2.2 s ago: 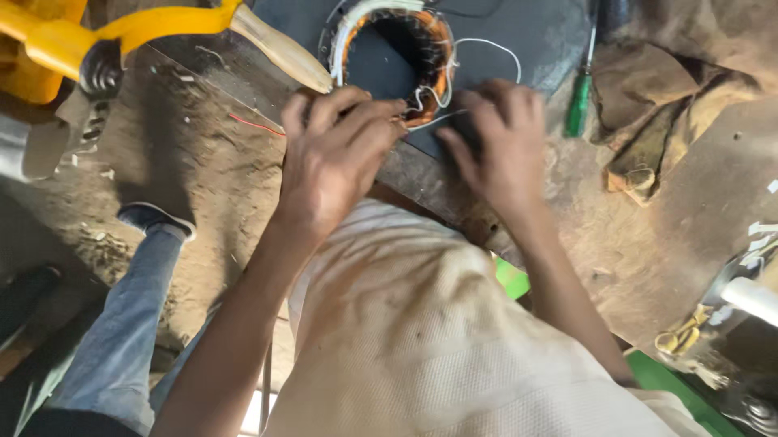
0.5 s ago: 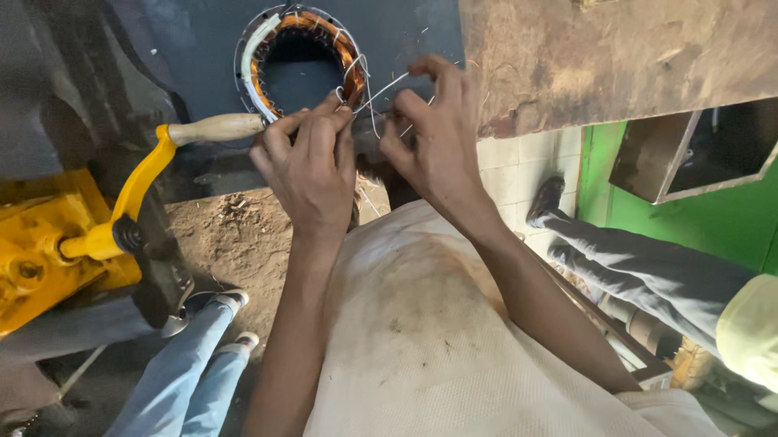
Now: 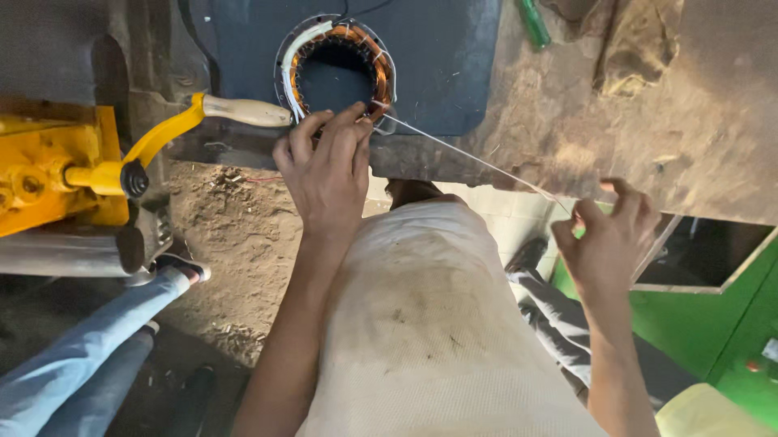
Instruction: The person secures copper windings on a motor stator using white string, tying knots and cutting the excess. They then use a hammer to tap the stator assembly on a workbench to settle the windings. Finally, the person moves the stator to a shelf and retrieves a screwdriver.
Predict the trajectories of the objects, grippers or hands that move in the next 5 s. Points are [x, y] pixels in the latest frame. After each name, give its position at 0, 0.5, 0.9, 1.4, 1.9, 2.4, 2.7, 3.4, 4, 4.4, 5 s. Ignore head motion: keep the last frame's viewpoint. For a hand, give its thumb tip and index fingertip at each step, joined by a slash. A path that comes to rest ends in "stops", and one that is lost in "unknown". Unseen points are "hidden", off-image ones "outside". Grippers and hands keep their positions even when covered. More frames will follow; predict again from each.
length of white string: [474, 158] [430, 161] [416, 152] [405, 124] [415, 129] [410, 140] [411, 139] [413, 135] [453, 75] [526, 88] [546, 7]
left hand: [368, 133]/[363, 123] [367, 131]/[359, 120] [364, 129]/[362, 119] [367, 125]/[363, 114] [367, 134]/[369, 120] [378, 119]/[370, 118] [376, 115]/[367, 122] [367, 123]/[363, 113] [376, 120]/[371, 107] [365, 125]/[363, 121] [356, 138]/[353, 123]
right hand: [563, 222]/[571, 218] [388, 128]/[374, 105] [382, 112]/[375, 98] [421, 131]/[419, 150] [411, 79]/[400, 77] [396, 106]/[376, 90] [387, 105]/[379, 91] [398, 93]/[384, 76] [529, 34]/[518, 65] [691, 81]/[694, 83] outside

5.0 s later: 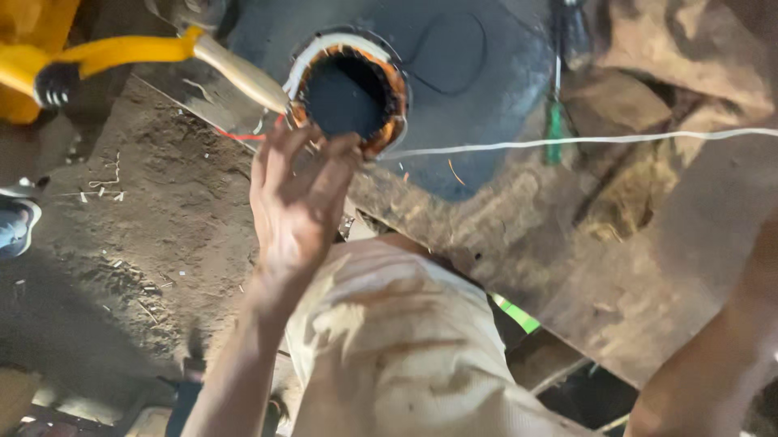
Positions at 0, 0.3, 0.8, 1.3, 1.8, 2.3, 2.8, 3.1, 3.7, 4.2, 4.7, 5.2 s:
motor stator with copper windings: [345, 95] [359, 101] [377, 105] [368, 101] [362, 99] [364, 99] [362, 103] [360, 105] [363, 107] [361, 111] [360, 110] [363, 133]
length of white string: [571, 141] [466, 99] [461, 78] [454, 74] [446, 70] [457, 103] [437, 109] [439, 154] [429, 169] [396, 222] [371, 180] [394, 175]
left hand: [348, 166]/[353, 150] [355, 175]/[356, 154] [359, 191]/[366, 170] [362, 202]/[370, 172] [355, 183]/[370, 149] [360, 168]/[368, 147] [363, 166]/[359, 157] [365, 163]/[353, 157] [365, 163]/[363, 153] [361, 168]/[366, 155] [361, 168]/[369, 158] [362, 170]/[367, 162]
right hand: [728, 162]/[732, 151] [496, 136]/[483, 120] [470, 179]/[438, 164] [427, 138]/[400, 138] [412, 147]/[392, 129] [414, 155]/[424, 139] [410, 152]/[426, 140] [394, 215]/[403, 213] [417, 212]/[426, 213] [438, 212]/[440, 187] [393, 160]/[394, 156] [392, 177]/[396, 183]

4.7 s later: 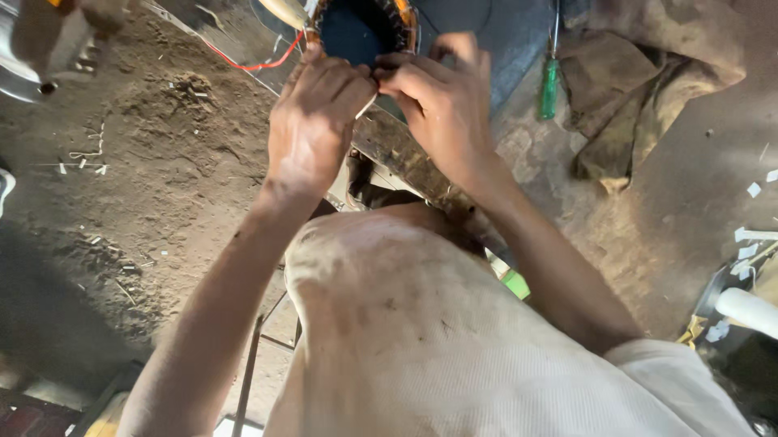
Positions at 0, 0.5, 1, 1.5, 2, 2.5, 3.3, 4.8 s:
motor stator with copper windings: [360, 27] [361, 50] [359, 36] [373, 22] [379, 2] [382, 13] [381, 13] [399, 27]
length of white string: [367, 104] [389, 109] [413, 123] [405, 117] [406, 108] [454, 83] [506, 31] hidden
left hand: [357, 92]/[367, 80] [359, 93]/[364, 80] [358, 94]/[362, 85] [365, 73]/[368, 51] [377, 68]/[379, 64] [372, 72]/[373, 64] [374, 97]/[382, 70] [385, 100]/[393, 79]
right hand: [389, 86]/[392, 78] [387, 111]/[390, 119] [461, 62]/[445, 92] [389, 86]/[392, 59] [414, 90]/[399, 72] [540, 79]/[526, 87] [565, 62]/[568, 45] [457, 68]/[428, 55]

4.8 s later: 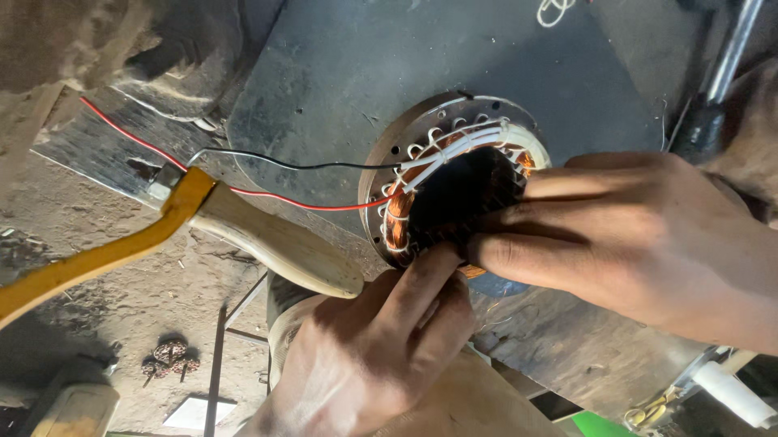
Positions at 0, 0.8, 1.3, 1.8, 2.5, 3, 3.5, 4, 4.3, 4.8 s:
motor stator with copper windings: [455, 189] [451, 184] [443, 187] [446, 170] [437, 184] [421, 205] [438, 198] [448, 197] [448, 199] [436, 166]
length of white string: hidden [544, 203] [500, 258] [452, 272] [437, 299] [437, 311] [443, 320] [485, 315] [517, 310] [502, 257]
left hand: [431, 308]/[448, 290] [437, 277]/[466, 235] [435, 277]/[466, 260] [415, 260]/[445, 257] [420, 272]/[443, 273] [421, 265]/[438, 271] [427, 266]/[481, 273] [430, 277]/[471, 281] [427, 274]/[460, 274] [423, 234]/[446, 209]
right hand: [533, 268]/[495, 245] [536, 248]/[570, 220] [448, 308]/[459, 300] [464, 372]/[470, 373] [456, 257]/[467, 235] [493, 260]/[503, 256] [521, 282]/[508, 273] [501, 339]/[465, 321] [558, 286]/[524, 288] [491, 269]/[495, 252]

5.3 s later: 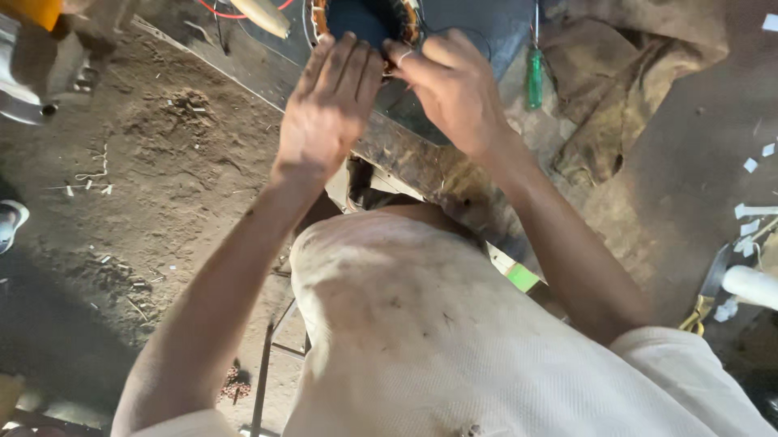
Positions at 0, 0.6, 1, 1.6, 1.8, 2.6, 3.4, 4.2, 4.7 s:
motor stator with copper windings: [362, 19] [358, 19] [360, 24] [364, 30] [364, 30] [364, 30] [364, 30] [364, 30] [389, 24]
length of white string: [402, 58] [428, 103] [407, 66] [413, 69] [392, 96] [414, 84] [405, 83] [404, 106] [431, 100]
left hand: [361, 86]/[370, 52] [379, 87]/[389, 73] [384, 108]/[392, 102] [375, 99]/[373, 80] [369, 112]/[367, 91] [379, 96]/[378, 90] [358, 116]/[379, 95] [359, 141]/[387, 112] [424, 95]/[446, 84]
right hand: [407, 72]/[401, 46] [488, 55]/[459, 66] [404, 81]/[390, 42] [418, 72]/[417, 34] [414, 92]/[413, 92] [393, 102]/[397, 94] [406, 101]/[416, 89] [410, 109]/[392, 99] [402, 95]/[405, 88]

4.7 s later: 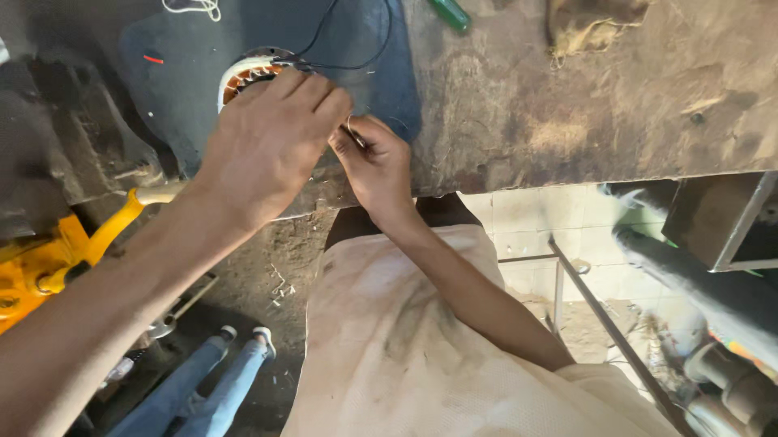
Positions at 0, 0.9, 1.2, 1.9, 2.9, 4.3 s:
motor stator with copper windings: [277, 100] [306, 121] [304, 121] [316, 117] [301, 107] [306, 57]
length of white string: [350, 126] [410, 102] [384, 100] [393, 100] [353, 113] [372, 112]
left hand: [325, 141]/[333, 117] [340, 117]/[342, 109] [341, 112]/[345, 103] [360, 100]/[365, 85] [349, 73]/[355, 42] [273, 123]/[250, 119]
right hand: [334, 138]/[334, 127] [368, 104]/[384, 94] [369, 113]/[366, 110] [382, 106]/[366, 106] [331, 138]/[341, 122] outside

